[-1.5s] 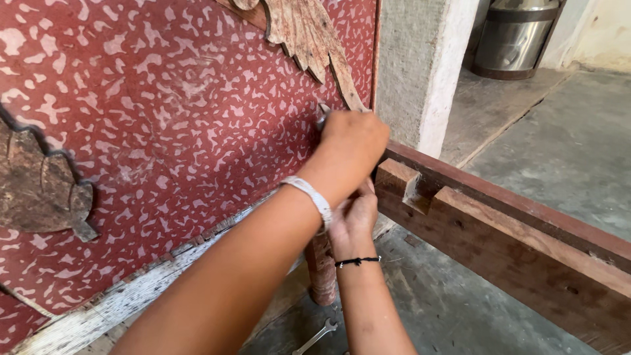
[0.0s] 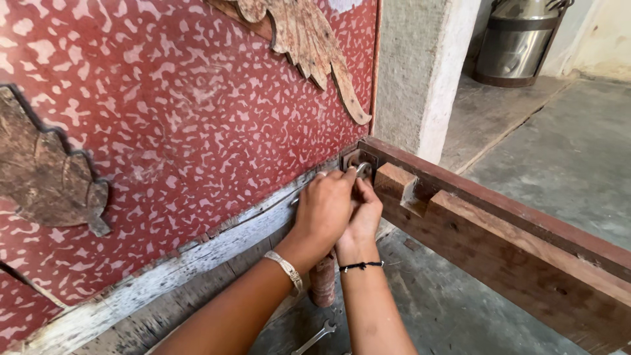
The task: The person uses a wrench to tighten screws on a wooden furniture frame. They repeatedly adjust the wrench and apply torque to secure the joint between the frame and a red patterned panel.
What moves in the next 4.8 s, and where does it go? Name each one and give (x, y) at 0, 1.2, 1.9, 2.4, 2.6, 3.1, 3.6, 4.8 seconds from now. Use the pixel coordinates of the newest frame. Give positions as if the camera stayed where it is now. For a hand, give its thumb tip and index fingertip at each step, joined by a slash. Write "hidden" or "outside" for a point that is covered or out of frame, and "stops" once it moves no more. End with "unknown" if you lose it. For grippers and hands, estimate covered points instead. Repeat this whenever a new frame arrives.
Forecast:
silver open-ended wrench: (350, 178) (320, 138) (332, 148) (330, 148) (337, 154) (352, 183) (385, 160) (400, 151)
left hand: (349, 192)/(350, 170) (369, 144)/(367, 143) (354, 148)/(351, 145) (354, 167)/(345, 160) (347, 162)/(343, 159) (350, 175)/(354, 176) (350, 161)/(362, 176) (372, 170)/(373, 178)
right hand: (360, 179)/(355, 168) (369, 167)/(354, 153) (374, 160)/(358, 150) (370, 163)/(352, 164) (368, 170)/(352, 167) (340, 195)/(336, 181) (408, 165)/(402, 164) (404, 156)/(402, 149)

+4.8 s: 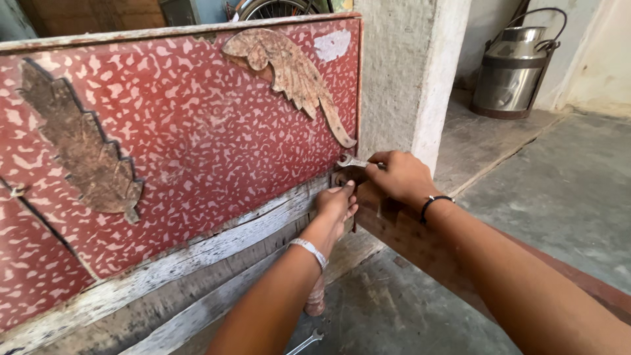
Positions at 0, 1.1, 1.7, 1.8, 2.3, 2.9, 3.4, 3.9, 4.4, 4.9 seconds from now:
left hand: (353, 182)/(354, 189) (350, 181)/(354, 189) (356, 180)/(351, 189) (356, 179)/(356, 188) (344, 187)/(350, 193) (350, 196)/(345, 191) (349, 193)/(348, 180) (347, 192)/(343, 191) (346, 188)/(343, 188) (339, 187)/(347, 186)

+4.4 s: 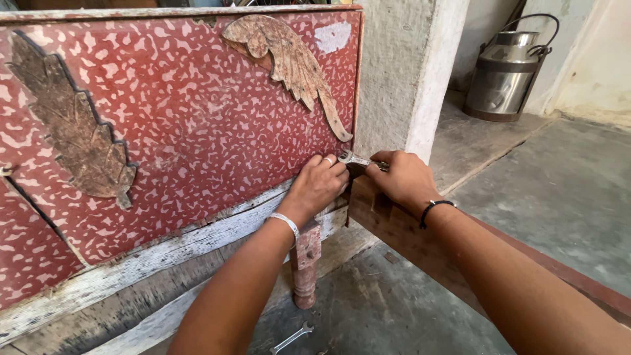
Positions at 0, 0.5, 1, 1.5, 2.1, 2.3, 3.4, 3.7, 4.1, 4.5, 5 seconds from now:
left hand: (343, 182)/(340, 182) (337, 180)/(345, 180) (340, 187)/(342, 179) (339, 179)/(343, 179) (335, 176)/(342, 171) (337, 178)/(341, 176) (338, 182)/(342, 180) (334, 178)/(343, 173) (336, 179)/(342, 178) (330, 178)/(345, 173) (331, 186)/(349, 170)

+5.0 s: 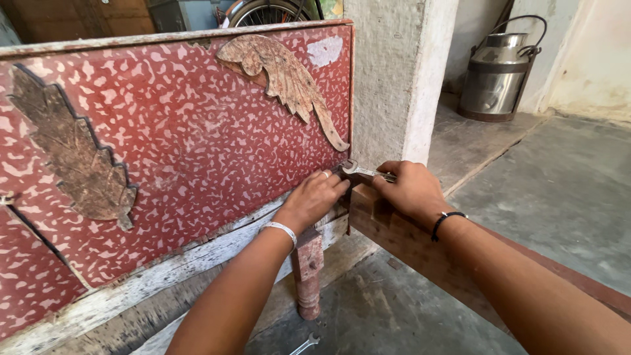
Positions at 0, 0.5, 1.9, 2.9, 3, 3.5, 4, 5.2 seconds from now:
silver open-ended wrench: (373, 173) (373, 174) (372, 173) (374, 172) (374, 173) (358, 162) (345, 159) (330, 218)
left hand: (331, 196)/(348, 179) (335, 196)/(340, 182) (324, 186)/(338, 179) (332, 181)/(344, 169) (333, 183)/(339, 179) (331, 190)/(327, 177) (335, 187)/(341, 184) (335, 215)/(339, 217)
right hand: (376, 180)/(382, 172) (375, 180)/(382, 174) (377, 179)/(383, 174) (379, 179)/(384, 174) (380, 180)/(385, 173) (381, 149)/(373, 153) (335, 151)/(322, 124) (329, 260)/(327, 250)

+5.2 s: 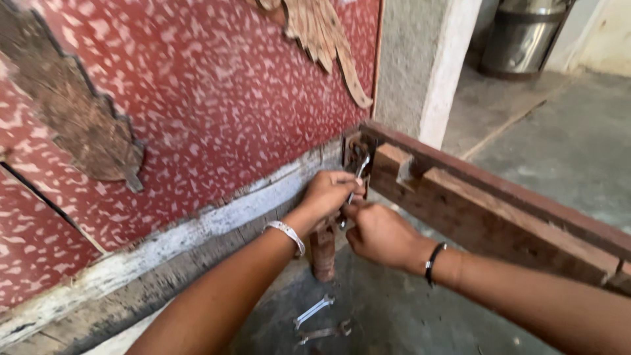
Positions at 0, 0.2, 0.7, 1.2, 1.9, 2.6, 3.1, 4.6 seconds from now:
silver open-ended wrench: (355, 185) (352, 179) (354, 176) (363, 174) (363, 175) (362, 169) (363, 176) (334, 171)
left hand: (359, 182)/(363, 184) (348, 179)/(354, 180) (350, 188)/(348, 183) (369, 185)/(372, 193) (361, 175)/(350, 169) (361, 167)/(366, 136) (366, 176)/(372, 135) (321, 200)/(315, 186)
right hand: (354, 230)/(352, 220) (354, 216)/(354, 203) (355, 197)/(351, 199) (354, 208)/(352, 207) (353, 202)/(342, 204) (353, 200)/(343, 201) (358, 192)/(345, 196) (331, 183)/(321, 184)

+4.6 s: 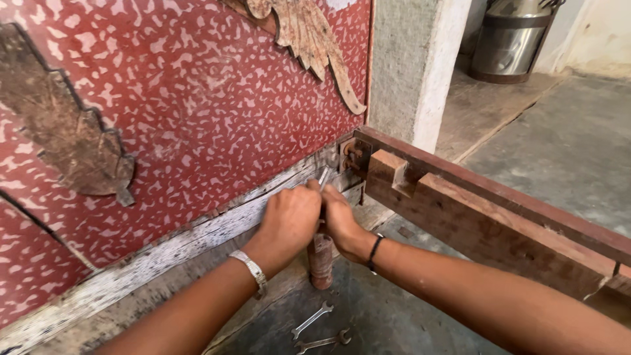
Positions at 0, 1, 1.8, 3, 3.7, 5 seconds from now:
silver open-ended wrench: (323, 181) (351, 185) (342, 180) (344, 182) (342, 196) (345, 187)
left hand: (311, 211)/(304, 196) (339, 208)/(338, 196) (320, 211)/(326, 189) (327, 213)/(332, 189) (331, 229)/(334, 194) (333, 221)/(336, 193)
right hand: (321, 193)/(311, 194) (348, 198)/(341, 198) (337, 192)/(329, 190) (339, 195)/(330, 190) (337, 210)/(332, 209) (341, 202)/(335, 197)

